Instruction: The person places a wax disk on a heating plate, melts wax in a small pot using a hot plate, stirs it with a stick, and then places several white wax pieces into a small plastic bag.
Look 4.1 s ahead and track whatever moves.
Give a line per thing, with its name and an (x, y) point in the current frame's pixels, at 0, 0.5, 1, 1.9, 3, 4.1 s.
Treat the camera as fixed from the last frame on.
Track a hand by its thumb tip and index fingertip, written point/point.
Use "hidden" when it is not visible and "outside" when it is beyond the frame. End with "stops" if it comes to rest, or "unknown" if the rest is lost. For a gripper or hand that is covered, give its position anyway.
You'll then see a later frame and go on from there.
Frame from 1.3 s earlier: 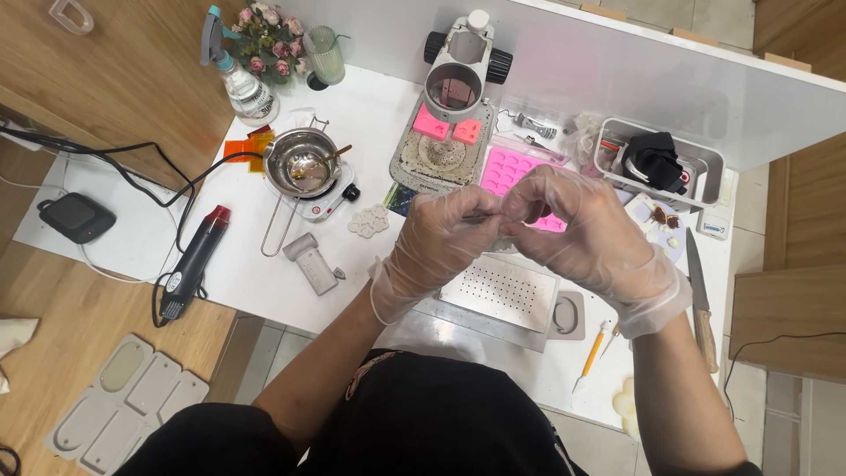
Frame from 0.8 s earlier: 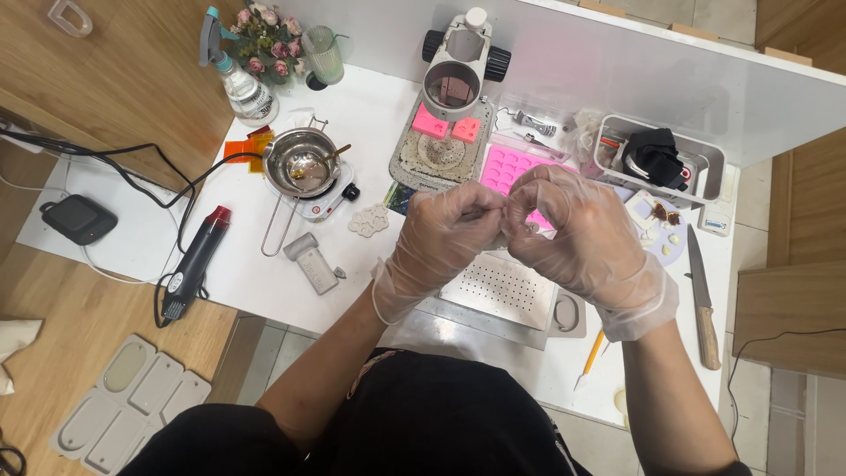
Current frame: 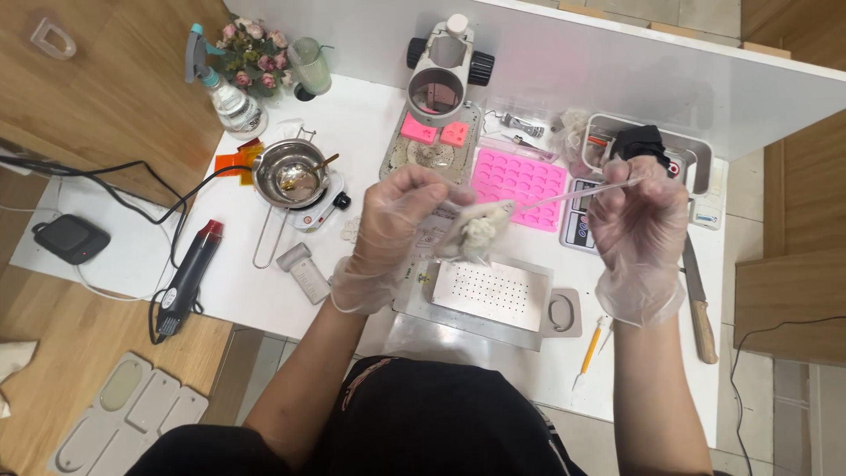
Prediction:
small clear plastic bag of white wax pieces: (471, 231) (439, 229) (460, 264) (497, 266) (482, 273) (471, 357)
left hand: (446, 190)/(446, 191) (405, 193)/(403, 191) (427, 231)/(424, 230) (453, 222)/(459, 215) (474, 231)/(476, 230) (442, 334)/(460, 318)
right hand: (642, 186)/(641, 186) (659, 204)/(660, 209) (579, 268)/(579, 265) (515, 233)/(516, 227) (518, 239)/(519, 244) (497, 332)/(504, 337)

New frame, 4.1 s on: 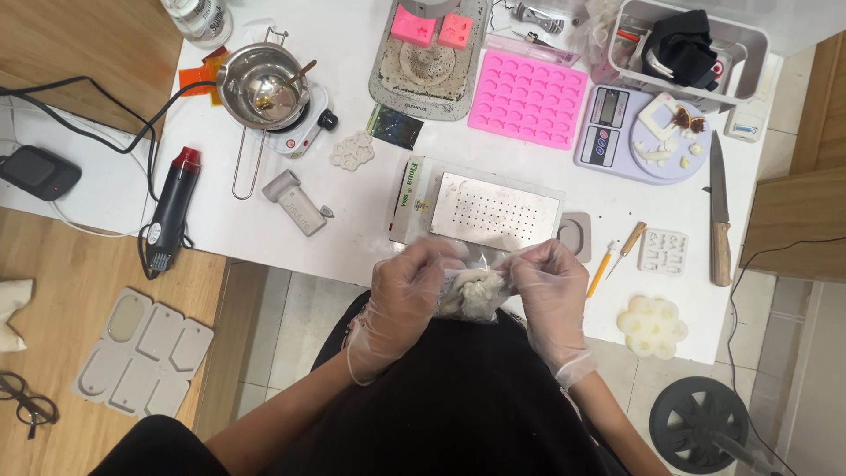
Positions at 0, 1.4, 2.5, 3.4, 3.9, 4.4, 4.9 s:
small clear plastic bag of white wax pieces: (472, 291) (476, 302) (465, 289) (463, 289) (467, 289) (465, 288) (491, 251)
left hand: (440, 267)/(460, 249) (454, 299)/(450, 282) (426, 258)/(446, 227) (443, 259)/(464, 243) (467, 250)/(467, 259) (453, 240)/(447, 274) (461, 194)/(478, 217)
right hand: (502, 262)/(509, 268) (510, 284)/(490, 283) (501, 280)/(493, 272) (499, 274)/(491, 262) (510, 267)/(498, 268) (496, 254)/(480, 258) (563, 241)/(541, 245)

